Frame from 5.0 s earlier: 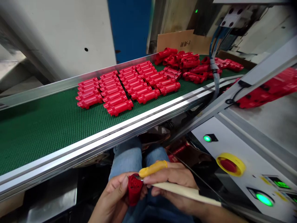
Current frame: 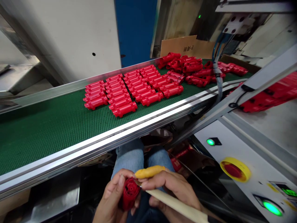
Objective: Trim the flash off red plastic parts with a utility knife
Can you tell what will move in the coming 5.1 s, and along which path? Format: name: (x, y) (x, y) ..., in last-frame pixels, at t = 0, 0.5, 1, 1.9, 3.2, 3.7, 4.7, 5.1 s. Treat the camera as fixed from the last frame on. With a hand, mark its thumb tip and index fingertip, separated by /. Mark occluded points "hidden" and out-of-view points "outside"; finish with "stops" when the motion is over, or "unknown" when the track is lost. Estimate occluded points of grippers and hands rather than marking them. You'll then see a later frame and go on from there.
red plastic tubular part: (129, 193) (131, 191) (130, 172) (127, 173) (129, 176) (129, 174) (119, 176) (118, 177)
utility knife with pale handle: (174, 203) (169, 205) (165, 206) (173, 209) (183, 209) (180, 190) (166, 206) (172, 203)
left hand: (125, 174)/(136, 182) (131, 169)/(139, 182) (127, 170)/(128, 158) (127, 168)/(121, 156) (127, 168)/(125, 156) (127, 168)/(124, 156) (125, 179)/(109, 174) (124, 180)/(107, 178)

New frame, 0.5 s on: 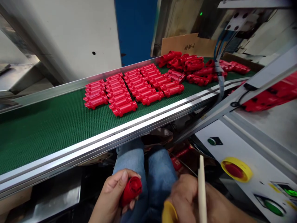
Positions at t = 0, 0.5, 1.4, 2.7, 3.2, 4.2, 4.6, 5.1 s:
red plastic tubular part: (131, 190) (131, 172) (127, 173) (130, 175) (129, 174) (119, 175) (119, 176) (122, 175)
utility knife with pale handle: (170, 205) (165, 206) (174, 209) (184, 209) (180, 191) (167, 206) (172, 203) (177, 201)
left hand: (132, 169)/(139, 181) (127, 169)/(128, 157) (128, 167)/(122, 155) (127, 168)/(126, 156) (128, 167)/(124, 156) (125, 179)/(110, 173) (125, 180)/(108, 177) (122, 173)/(111, 163)

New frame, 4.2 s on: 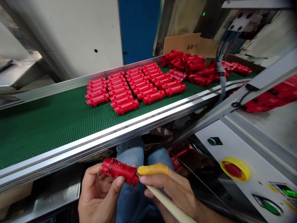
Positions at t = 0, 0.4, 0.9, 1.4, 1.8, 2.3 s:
red plastic tubular part: (120, 172) (119, 172) (122, 172) (126, 174) (122, 171) (121, 171)
utility knife with pale handle: (166, 202) (172, 199) (176, 197) (168, 160) (179, 192) (173, 199)
left hand: (126, 175)/(111, 169) (125, 176)/(108, 173) (123, 169)/(111, 160) (130, 177)/(116, 163) (123, 171)/(110, 161) (120, 173)/(109, 164)
right hand: (150, 193)/(140, 183) (147, 192)/(144, 181) (152, 188)/(146, 184) (151, 160)/(149, 161) (149, 184)/(145, 173) (150, 192)/(141, 180)

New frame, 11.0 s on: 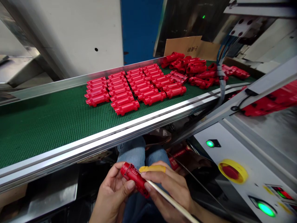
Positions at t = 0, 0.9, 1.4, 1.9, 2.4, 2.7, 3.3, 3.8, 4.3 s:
red plastic tubular part: (135, 180) (134, 182) (135, 182) (134, 182) (136, 183) (136, 196) (139, 179) (138, 180) (139, 182)
utility knife with pale handle: (169, 199) (165, 205) (168, 206) (164, 203) (180, 179) (173, 185) (180, 199) stops
left hand: (138, 177)/(129, 167) (138, 181)/(127, 168) (138, 181)/(129, 168) (138, 181)/(129, 168) (135, 180)/(129, 167) (138, 175)/(141, 175) (137, 182)/(130, 172) (138, 184)/(131, 173) (137, 185)/(131, 173)
right hand: (149, 184)/(141, 179) (151, 194)/(141, 185) (152, 193)/(142, 184) (147, 195)/(140, 185) (156, 178)/(150, 170) (149, 190)/(143, 182) (152, 193)/(144, 184) (152, 194)/(144, 186) (152, 195)/(143, 188)

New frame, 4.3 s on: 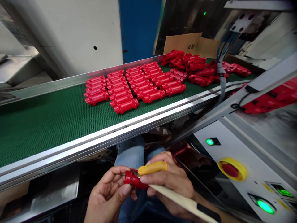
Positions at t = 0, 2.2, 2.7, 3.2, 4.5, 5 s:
utility knife with pale handle: (177, 198) (156, 206) (185, 159) (179, 183) (165, 211) (167, 211)
right hand: (150, 192)/(141, 185) (146, 195)/(136, 192) (178, 160)/(171, 162) (146, 183)/(145, 179) (148, 208)/(136, 197) (149, 206)/(137, 201)

